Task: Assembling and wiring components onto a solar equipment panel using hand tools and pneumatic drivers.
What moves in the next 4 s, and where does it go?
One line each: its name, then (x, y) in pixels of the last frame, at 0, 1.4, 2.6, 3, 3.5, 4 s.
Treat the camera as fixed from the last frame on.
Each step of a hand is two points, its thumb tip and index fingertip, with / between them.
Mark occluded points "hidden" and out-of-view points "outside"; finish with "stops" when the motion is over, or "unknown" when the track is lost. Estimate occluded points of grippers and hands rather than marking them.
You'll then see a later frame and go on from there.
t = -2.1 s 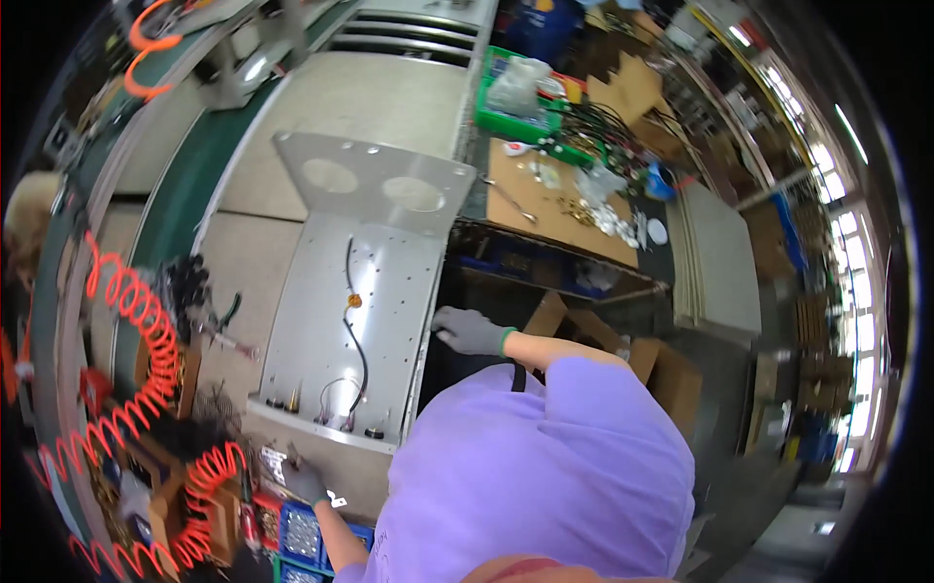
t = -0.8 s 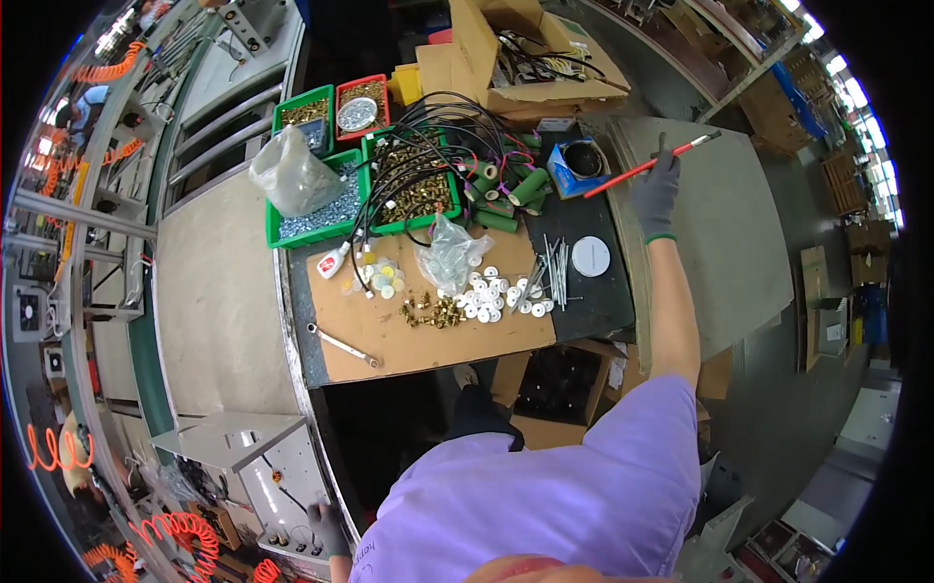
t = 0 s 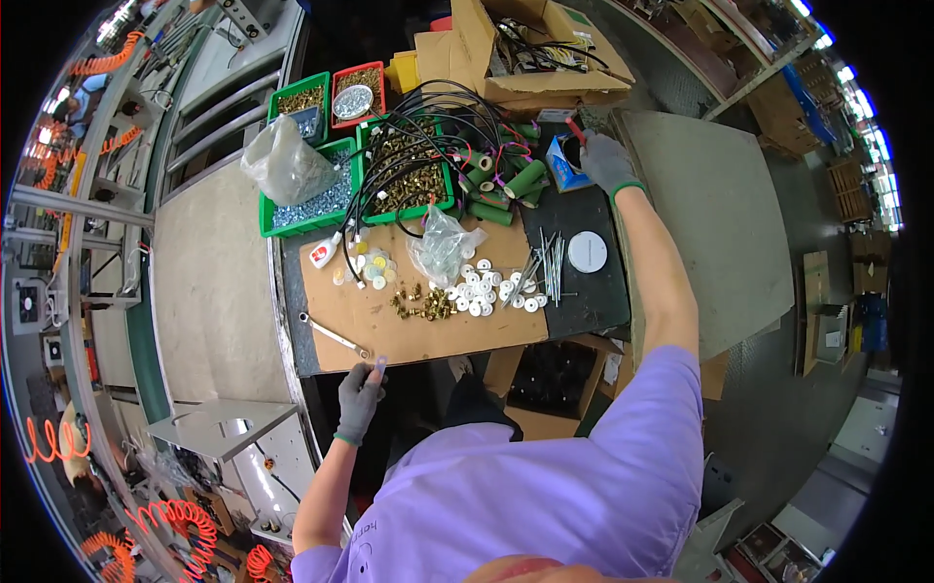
red-handled brush: (578, 133) (520, 308) (531, 309) (639, 190) (586, 140) (590, 190)
small metal plate with holes: (379, 366) (421, 328) (393, 320) (391, 328) (395, 360) (410, 342)
paste can in blue box: (571, 163) (571, 163) (571, 163) (571, 163) (576, 163) (574, 202)
left hand: (377, 370)/(380, 375) (418, 342)/(422, 348) (396, 329)/(401, 332) (386, 328)/(394, 335) (392, 360)/(399, 363) (406, 342)/(411, 347)
right hand: (586, 145)/(588, 139) (480, 307)/(473, 306) (496, 300)/(489, 297) (619, 160)/(620, 152) (580, 129)/(585, 121) (580, 174)/(580, 167)

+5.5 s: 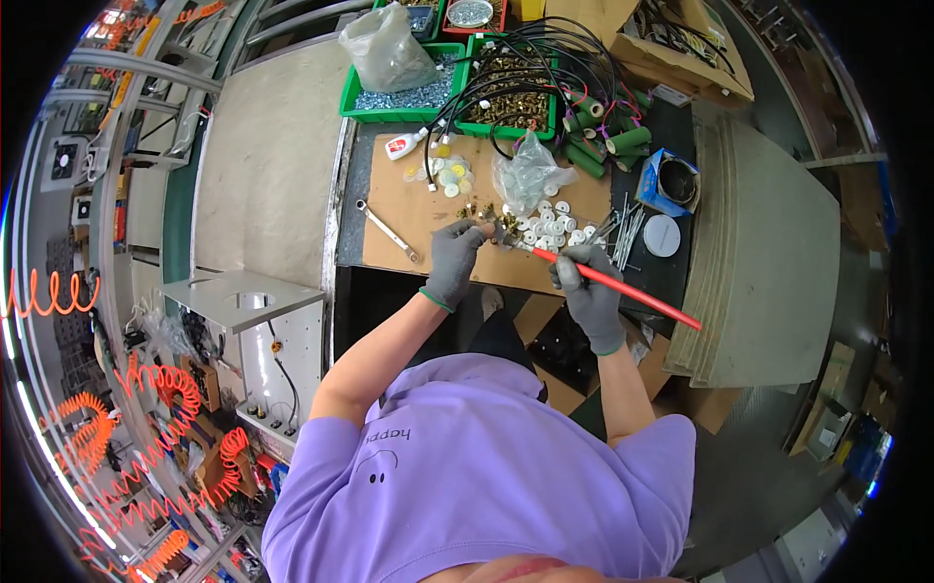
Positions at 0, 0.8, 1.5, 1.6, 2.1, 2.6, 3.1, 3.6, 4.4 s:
red-handled brush: (604, 280) (579, 272) (578, 283) (581, 285) (584, 286) (590, 290) (739, 231) (742, 178) (675, 224)
small metal plate with holes: (495, 232) (489, 239) (482, 236) (481, 236) (481, 234) (483, 231) (476, 244) (460, 257) (348, 328)
left hand: (490, 227)/(493, 234) (482, 232)/(483, 244) (481, 235)/(483, 243) (480, 236)/(483, 244) (480, 232)/(483, 243) (480, 231)/(483, 241) (465, 239)/(467, 250) (450, 254)/(447, 269) (342, 331)/(353, 334)
right hand: (563, 263)/(564, 259) (546, 257)/(549, 257) (547, 265)/(549, 266) (549, 268)/(551, 268) (553, 269)/(555, 271) (549, 272)/(552, 275) (723, 226)/(736, 209) (715, 180)/(718, 169) (462, 276)/(464, 260)

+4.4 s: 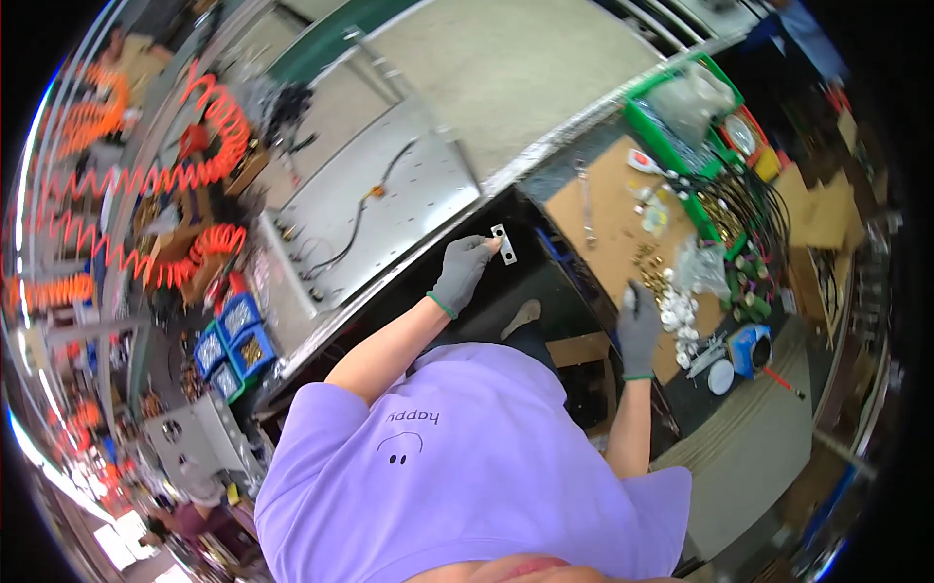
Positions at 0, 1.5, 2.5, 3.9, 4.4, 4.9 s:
small metal plate with holes: (504, 243) (293, 284) (273, 332) (285, 255) (285, 252) (280, 262)
small round metal fitting: hidden hidden hidden (294, 243) (296, 232) (298, 208)
left hand: (498, 240)/(500, 252) (289, 290)/(295, 288) (272, 336)/(278, 336) (279, 258)/(288, 255) (281, 256)/(289, 252) (274, 260)/(281, 258)
right hand: (630, 293)/(634, 283) (247, 199)/(247, 198) (224, 318)/(224, 320) (294, 241)/(293, 237) (298, 228)/(297, 229) (295, 198)/(294, 204)

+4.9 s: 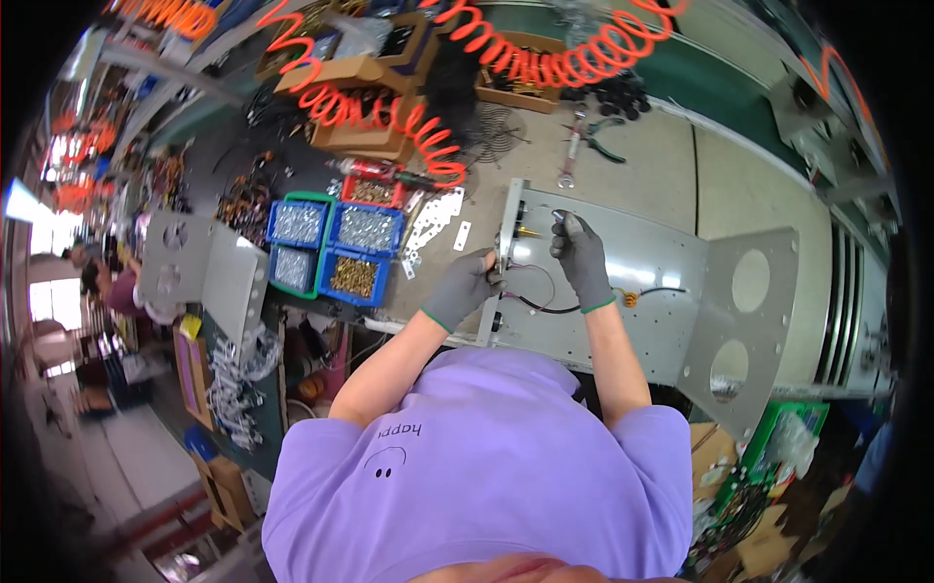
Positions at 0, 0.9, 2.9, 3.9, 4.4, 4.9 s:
small metal plate with holes: (496, 262) (534, 246) hidden hidden (416, 245) (568, 250)
ribbed metal cylinder with white wires: hidden hidden hidden (184, 369) (172, 303) (412, 217)
small round metal fitting: (559, 226) (542, 247) hidden hidden hidden (575, 257)
left hand: (493, 254)/(500, 258) (529, 240)/(530, 248) (273, 402)/(283, 401) (193, 362)/(184, 374) (161, 321)/(154, 304) (411, 209)/(428, 183)
right hand: (569, 217)/(557, 213) (547, 245)/(538, 250) (572, 212)/(568, 206) (466, 246)/(473, 246) (425, 243)/(429, 229) (576, 257)/(570, 243)

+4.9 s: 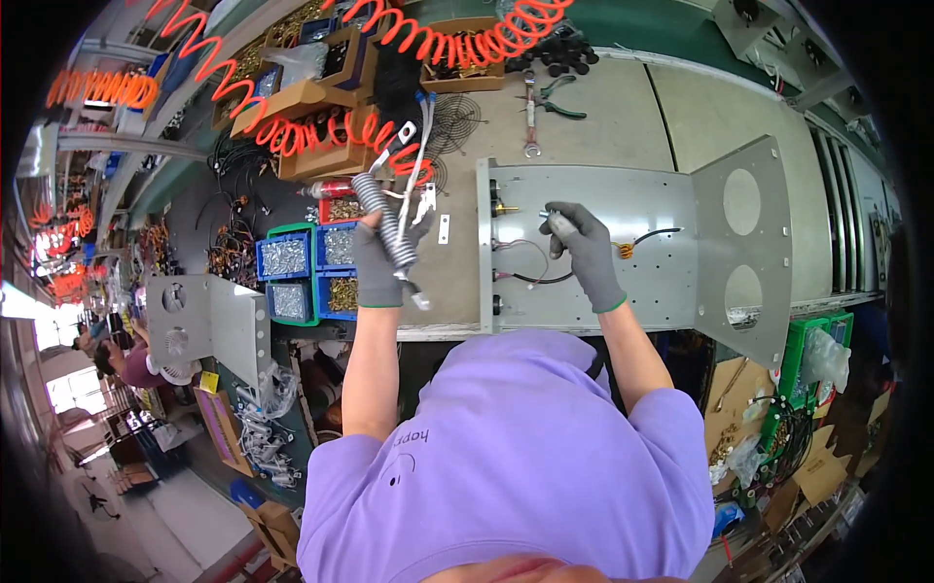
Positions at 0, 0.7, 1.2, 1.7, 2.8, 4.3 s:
small metal plate with holes: (546, 216) (504, 210) (507, 202) hidden hidden hidden
ribbed metal cylinder with white wires: (384, 222) (465, 236) (482, 244) (510, 231) (522, 233) (492, 236)
small round metal fitting: (555, 222) (529, 210) (516, 205) hidden hidden hidden
left hand: (380, 213)/(392, 185) (468, 208)/(473, 202) (494, 219)/(477, 214) (533, 225)/(514, 212) (533, 228)/(507, 213) (503, 213)/(491, 212)
right hand: (555, 221)/(547, 209) (516, 212)/(505, 213) (516, 201)/(516, 196) (510, 198)/(508, 208) (514, 209)/(507, 203) (505, 198)/(506, 198)

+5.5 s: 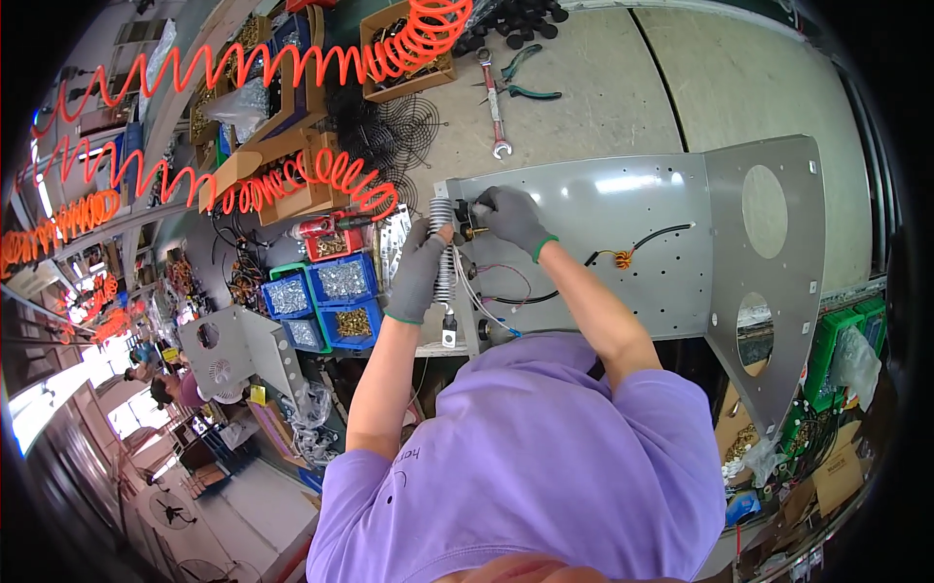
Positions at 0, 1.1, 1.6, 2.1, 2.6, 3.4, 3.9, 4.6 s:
ribbed metal cylinder with white wires: (442, 252) (450, 252) (445, 226) (435, 167) (464, 133) stops
left hand: (447, 229)/(448, 224) (459, 228)/(455, 224) (451, 206)/(444, 190) (433, 153)/(462, 153) (436, 78)/(433, 76) (447, 67)/(439, 64) (464, 50)/(457, 46) (438, 43)/(436, 32)
right hand: (468, 202)/(479, 203) (481, 199)/(493, 207) (479, 200)/(490, 209) (455, 114)/(447, 106) (457, 50)/(454, 49) (465, 48)/(460, 39) (483, 48)/(480, 38) (443, 34)/(437, 19)

